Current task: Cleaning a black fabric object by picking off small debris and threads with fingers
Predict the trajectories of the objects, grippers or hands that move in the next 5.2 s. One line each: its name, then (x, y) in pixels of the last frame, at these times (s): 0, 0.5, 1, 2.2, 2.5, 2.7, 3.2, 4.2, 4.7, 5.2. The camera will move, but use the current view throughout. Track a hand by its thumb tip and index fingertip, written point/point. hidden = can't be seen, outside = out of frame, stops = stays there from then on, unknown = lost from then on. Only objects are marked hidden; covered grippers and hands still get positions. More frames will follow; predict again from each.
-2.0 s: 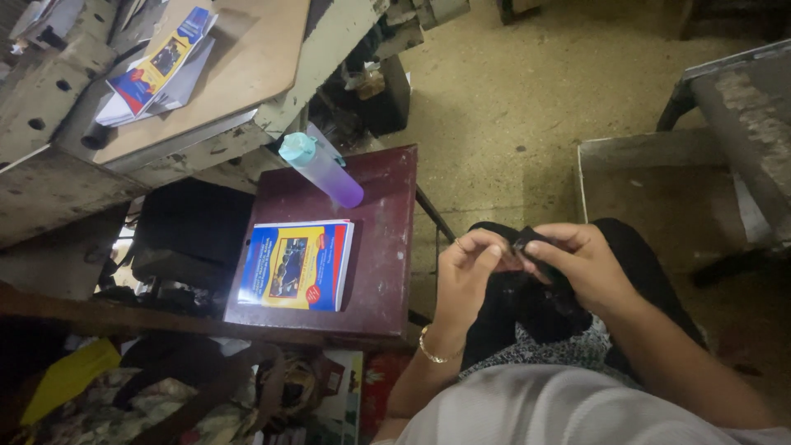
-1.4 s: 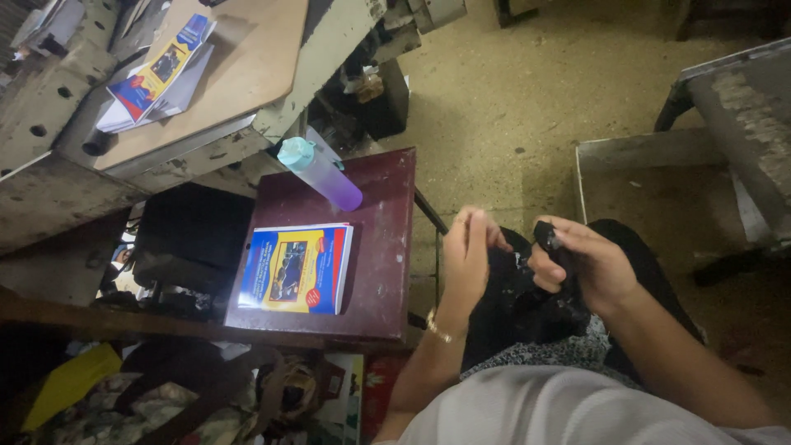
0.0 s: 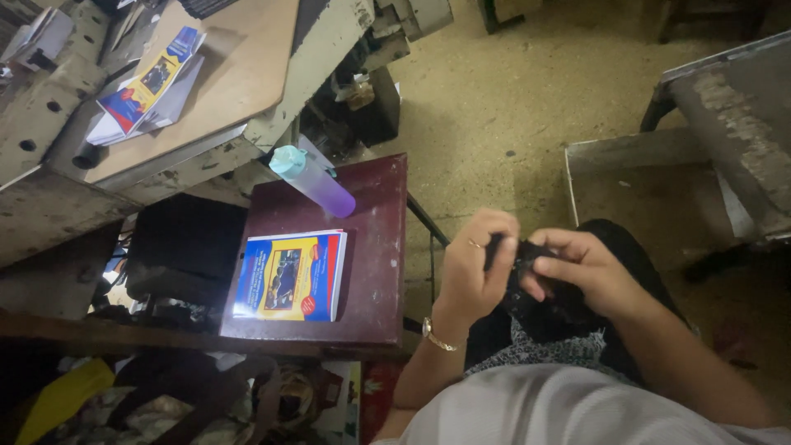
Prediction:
black fabric cloth: (529, 274) (545, 257) (522, 273) (521, 271) (511, 280) (513, 281) (515, 245) (498, 249) (499, 241) (503, 242)
left hand: (511, 234)/(518, 239) (403, 214)/(368, 188) (499, 238)/(518, 229) (513, 262)/(506, 259) (475, 259)/(476, 297) (477, 259)/(478, 299) (471, 236)/(479, 234) (499, 236)/(494, 227) (517, 248)/(510, 234) (521, 257)/(502, 263)
right hand: (536, 262)/(525, 266) (562, 216)/(563, 211) (536, 238)/(527, 234) (540, 257)/(539, 259) (555, 287)/(547, 295) (556, 282)/(555, 300) (567, 225)/(551, 243) (538, 248)/(539, 241) (525, 243)/(529, 242) (516, 248)/(526, 248)

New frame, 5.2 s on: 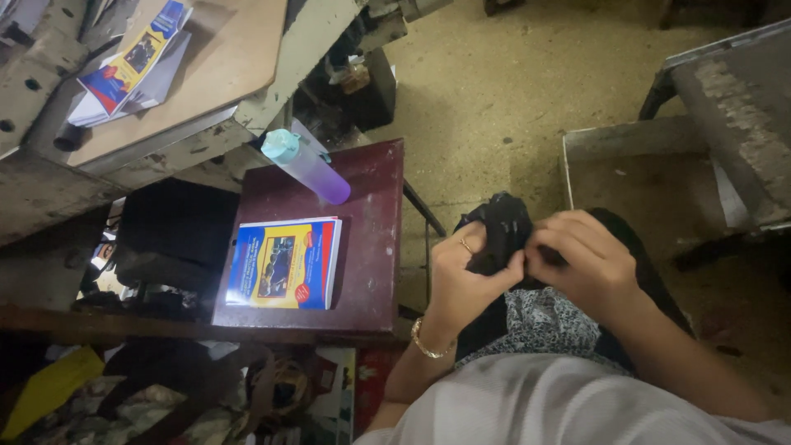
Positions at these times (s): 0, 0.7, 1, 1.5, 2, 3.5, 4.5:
black fabric cloth: (504, 232) (515, 244) (505, 238) (503, 238) (510, 258) (512, 257) (505, 260)
left hand: (523, 248)/(503, 254) (521, 258)/(513, 224) (521, 258)/(511, 232) (520, 253)/(506, 231) (527, 284)/(525, 245) (521, 288)/(523, 238) (512, 287)/(516, 254)
right hand: (517, 239)/(528, 239) (545, 251)/(546, 247) (530, 253)/(529, 248) (528, 250)/(542, 264) (522, 279)/(530, 272) (530, 284)/(545, 277) (519, 283)/(533, 283)

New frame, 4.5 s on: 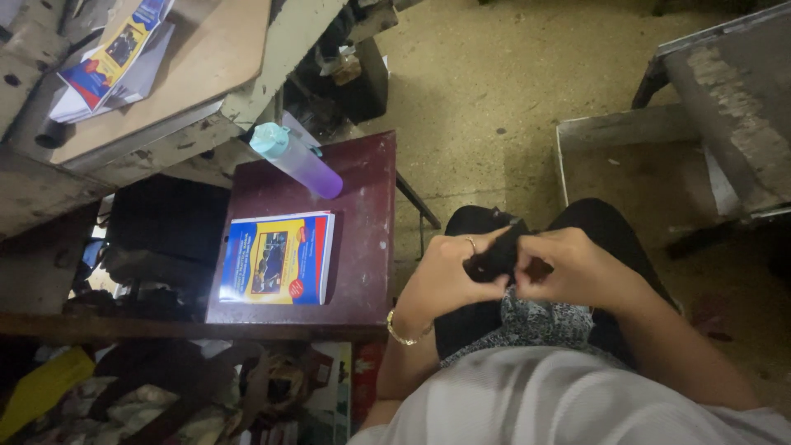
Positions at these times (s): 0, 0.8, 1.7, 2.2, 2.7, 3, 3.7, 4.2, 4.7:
black fabric cloth: (499, 252) (527, 265) (548, 265) (517, 271) (519, 264) (516, 264) (509, 257) (493, 247) (481, 245)
left hand: (506, 280)/(510, 246) (512, 260)/(520, 209) (542, 278)/(535, 271) (526, 258)/(514, 256) (517, 243)/(513, 241) (516, 242)/(511, 241) (510, 234)/(502, 236) (495, 224)/(489, 230) (480, 221)/(478, 228)
right hand: (513, 275)/(527, 275) (538, 197)/(528, 197) (556, 180)/(551, 178) (501, 216)/(500, 213) (533, 233)/(524, 234) (539, 232)/(522, 235) (540, 198)/(537, 204) (528, 167)/(526, 168) (510, 167)/(507, 164)

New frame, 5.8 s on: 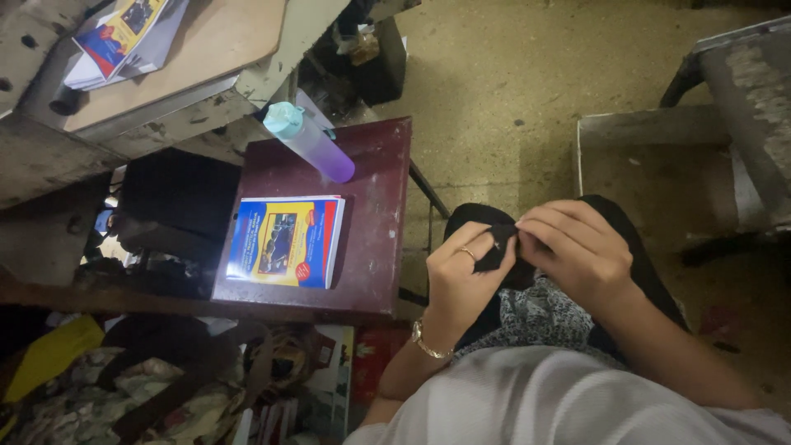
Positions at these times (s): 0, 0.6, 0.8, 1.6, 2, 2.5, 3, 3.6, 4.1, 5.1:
black fabric cloth: (504, 251) (515, 254) (517, 250) (529, 269) (517, 255) (526, 270) (518, 265) (512, 263) (509, 265) (523, 250)
left hand: (512, 233)/(507, 243) (520, 240)/(513, 237) (525, 242)/(516, 254) (527, 254)/(515, 262) (527, 251)/(517, 256) (526, 260)/(514, 260) (512, 263)/(515, 266) (515, 244)/(507, 250) (515, 243)/(509, 250) (510, 244)/(518, 244)
right hand: (515, 222)/(517, 225) (526, 236)/(527, 241) (524, 236)/(531, 235) (532, 252)/(538, 252) (526, 244)/(541, 246) (538, 266)/(537, 260) (537, 254)/(547, 262) (521, 244)/(523, 241) (521, 244)/(519, 243) (530, 253)/(548, 261)

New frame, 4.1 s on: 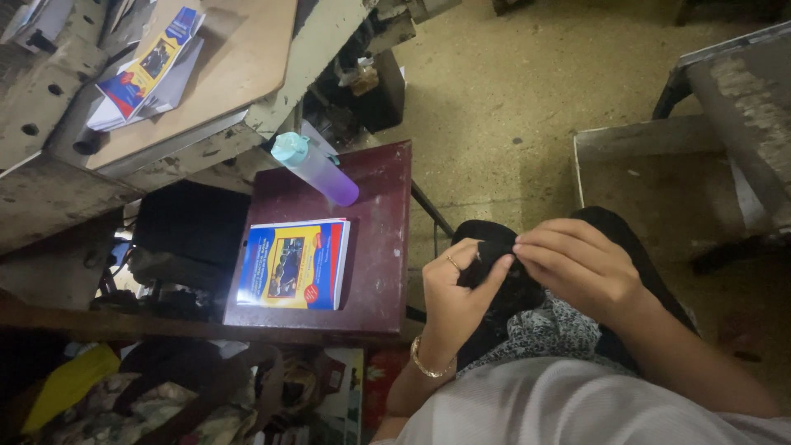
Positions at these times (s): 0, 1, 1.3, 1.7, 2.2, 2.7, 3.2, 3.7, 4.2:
black fabric cloth: (504, 272) (519, 259) (515, 263) (507, 274) (516, 269) (523, 276) (519, 266) (522, 266) (532, 265)
left hand: (509, 252)/(504, 259) (506, 253)/(514, 254) (492, 261)/(510, 259) (482, 262)/(496, 261) (514, 259)/(514, 259) (528, 264)/(521, 260) (507, 248)/(517, 243) (516, 250)/(526, 245) (517, 256)/(531, 274)
right hand: (514, 251)/(512, 251) (527, 262)/(544, 268) (525, 268)/(544, 269) (512, 257)/(532, 267) (546, 235)/(533, 234) (520, 255)/(515, 244) (540, 257)/(544, 229) (532, 252)/(530, 242) (544, 251)/(542, 251)

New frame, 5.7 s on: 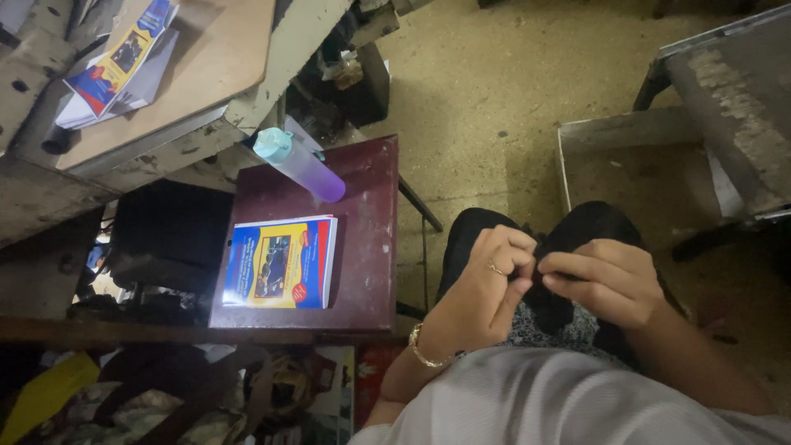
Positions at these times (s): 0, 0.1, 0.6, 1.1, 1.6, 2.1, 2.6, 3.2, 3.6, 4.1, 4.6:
black fabric cloth: (541, 287) (541, 287) (540, 285) (552, 262) (551, 264) (557, 259) (557, 253) (536, 253) (507, 264) (513, 258) (530, 259)
left hand: (526, 276)/(529, 279) (526, 278)/(529, 283) (523, 276)/(527, 275) (509, 245)/(517, 249) (493, 229)/(503, 237) (411, 203)/(431, 218) (412, 190)/(404, 186) (505, 228)/(509, 238) (469, 214)/(488, 212) (466, 220)/(472, 211) (515, 258)/(511, 237)
right hand: (550, 282)/(547, 281) (555, 272)/(553, 282) (540, 248)/(545, 254) (581, 226)/(595, 241) (573, 230)/(590, 237) (583, 222)/(596, 220) (575, 209)/(588, 211) (550, 221)/(549, 213) (539, 283)/(511, 224) (553, 230)/(539, 225) (563, 219)/(545, 203)

